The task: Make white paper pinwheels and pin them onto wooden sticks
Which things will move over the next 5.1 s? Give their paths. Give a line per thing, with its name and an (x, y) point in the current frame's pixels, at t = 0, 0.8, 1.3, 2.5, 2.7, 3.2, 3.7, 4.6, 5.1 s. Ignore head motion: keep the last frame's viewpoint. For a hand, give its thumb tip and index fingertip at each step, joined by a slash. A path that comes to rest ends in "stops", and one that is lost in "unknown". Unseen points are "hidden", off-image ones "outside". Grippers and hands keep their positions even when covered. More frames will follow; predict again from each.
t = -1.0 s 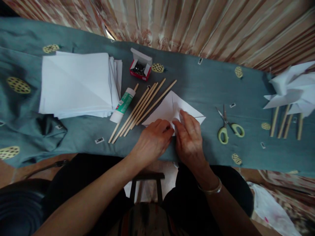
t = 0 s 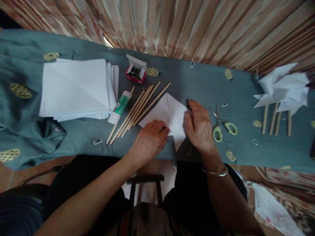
white paper pinwheel: (170, 118) (178, 127) (178, 129) (175, 127) stops
left hand: (167, 136)/(167, 134) (174, 144)/(176, 133) (179, 149)/(183, 144) (173, 150)/(174, 148) (173, 152)/(178, 146) (172, 151)/(174, 150) (174, 152)/(175, 151) (172, 150)/(173, 150) (172, 149)/(173, 150)
right hand: (188, 115)/(188, 101) (201, 128)/(200, 123) (193, 143)/(194, 134) (183, 144)/(183, 144) (182, 141)/(181, 141) (178, 139)/(178, 139) (178, 139)/(177, 139) (180, 143)/(174, 140) (180, 143)/(173, 138)

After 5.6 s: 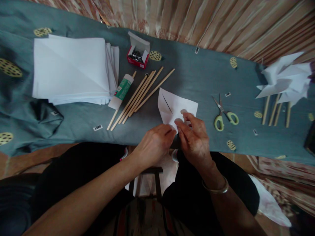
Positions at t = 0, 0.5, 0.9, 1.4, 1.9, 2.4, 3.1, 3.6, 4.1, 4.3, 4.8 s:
white paper pinwheel: (176, 113) (176, 113) (176, 112) (176, 112) (176, 112) (175, 117) (179, 117) (178, 119) stops
left hand: (172, 136)/(174, 137) (172, 136)/(174, 138) (173, 137)/(174, 137) (173, 136)/(174, 138) (172, 137)/(174, 137) (171, 137)/(173, 135) (161, 118)/(171, 109) (178, 142)/(174, 136) (173, 138)/(173, 137) (174, 139)/(174, 137) (175, 140)/(175, 140)
right hand: (180, 130)/(173, 121) (178, 129)/(171, 118) (177, 128)/(170, 116) (176, 128)/(170, 116) (176, 125)/(169, 117) (190, 108)/(189, 94) (200, 119)/(200, 113) (197, 129)/(200, 119) (193, 133)/(187, 126) (188, 131)/(186, 129) (182, 126)/(180, 125)

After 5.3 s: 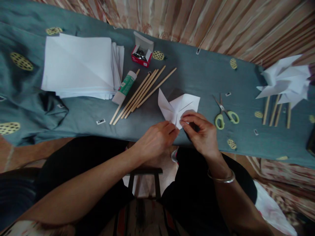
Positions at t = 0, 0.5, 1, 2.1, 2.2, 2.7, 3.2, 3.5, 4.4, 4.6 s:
left hand: (175, 135)/(174, 136) (174, 135)/(174, 135) (175, 135)/(174, 135) (173, 134)/(172, 137) (172, 134)/(172, 137) (173, 135)/(172, 136) (174, 134)/(172, 135) (175, 134)/(173, 134) (175, 135)/(176, 130) (174, 133)/(176, 128)
right hand: (182, 123)/(180, 122) (181, 122)/(177, 122) (180, 123)/(175, 122) (182, 124)/(171, 116) (181, 124)/(170, 116) (179, 123)/(170, 115) (178, 122)/(170, 116) (179, 120)/(170, 119) (190, 101)/(188, 87) (196, 100)/(192, 90)

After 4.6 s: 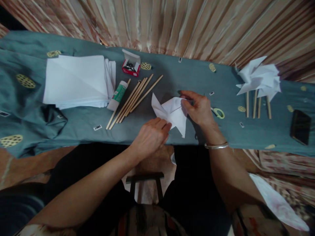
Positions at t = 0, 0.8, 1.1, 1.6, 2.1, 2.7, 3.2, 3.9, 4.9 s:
white paper pinwheel: (170, 116) (169, 123) (169, 122) (168, 121) stops
left hand: (166, 133)/(168, 128) (170, 142)/(171, 134) (170, 141)/(170, 137) (168, 142)/(169, 140) (168, 142)/(168, 141) (166, 143)/(169, 138) (168, 144)/(171, 140) (169, 144)/(171, 141) (168, 144)/(170, 142)
right hand: (183, 101)/(179, 93) (188, 130)/(188, 124) (189, 135)/(181, 130) (187, 138)/(180, 134) (177, 132)/(172, 131) (173, 128)/(169, 126) (171, 127)/(170, 126) (170, 128)/(168, 126) (169, 132)/(166, 124)

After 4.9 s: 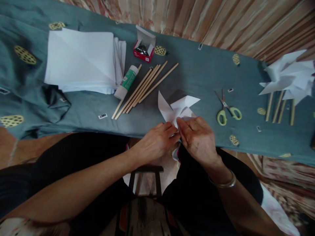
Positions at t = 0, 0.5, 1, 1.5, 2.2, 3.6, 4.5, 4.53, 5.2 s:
right hand: (179, 127)/(176, 119) (179, 128)/(177, 118) (179, 127)/(176, 118) (183, 127)/(179, 116) (185, 129)/(182, 121) (182, 123)/(183, 114) (180, 125)/(175, 117) (181, 125)/(175, 117) (184, 127)/(179, 117)

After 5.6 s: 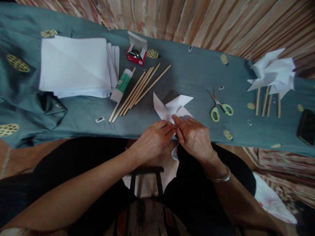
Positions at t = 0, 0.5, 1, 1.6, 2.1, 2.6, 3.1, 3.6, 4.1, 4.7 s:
white paper pinwheel: (172, 114) (171, 115) (172, 115) (175, 116) (176, 116) (175, 109) (181, 101) (176, 98) (188, 109) (184, 112)
left hand: (172, 138)/(174, 134) (161, 123)/(161, 123) (167, 122)/(156, 102) (175, 119)/(162, 100) (180, 123)/(173, 101) (185, 112)/(177, 96) (189, 105)/(181, 100) (182, 102)/(172, 92) (191, 113)/(184, 97) (189, 115)/(183, 105)
right hand: (177, 125)/(172, 116) (177, 125)/(172, 115) (180, 129)/(173, 115) (181, 131)/(172, 115) (180, 131)/(173, 114) (182, 129)/(174, 110) (182, 131)/(177, 103) (190, 130)/(193, 101) (195, 115)/(189, 101) (186, 116)/(186, 104)

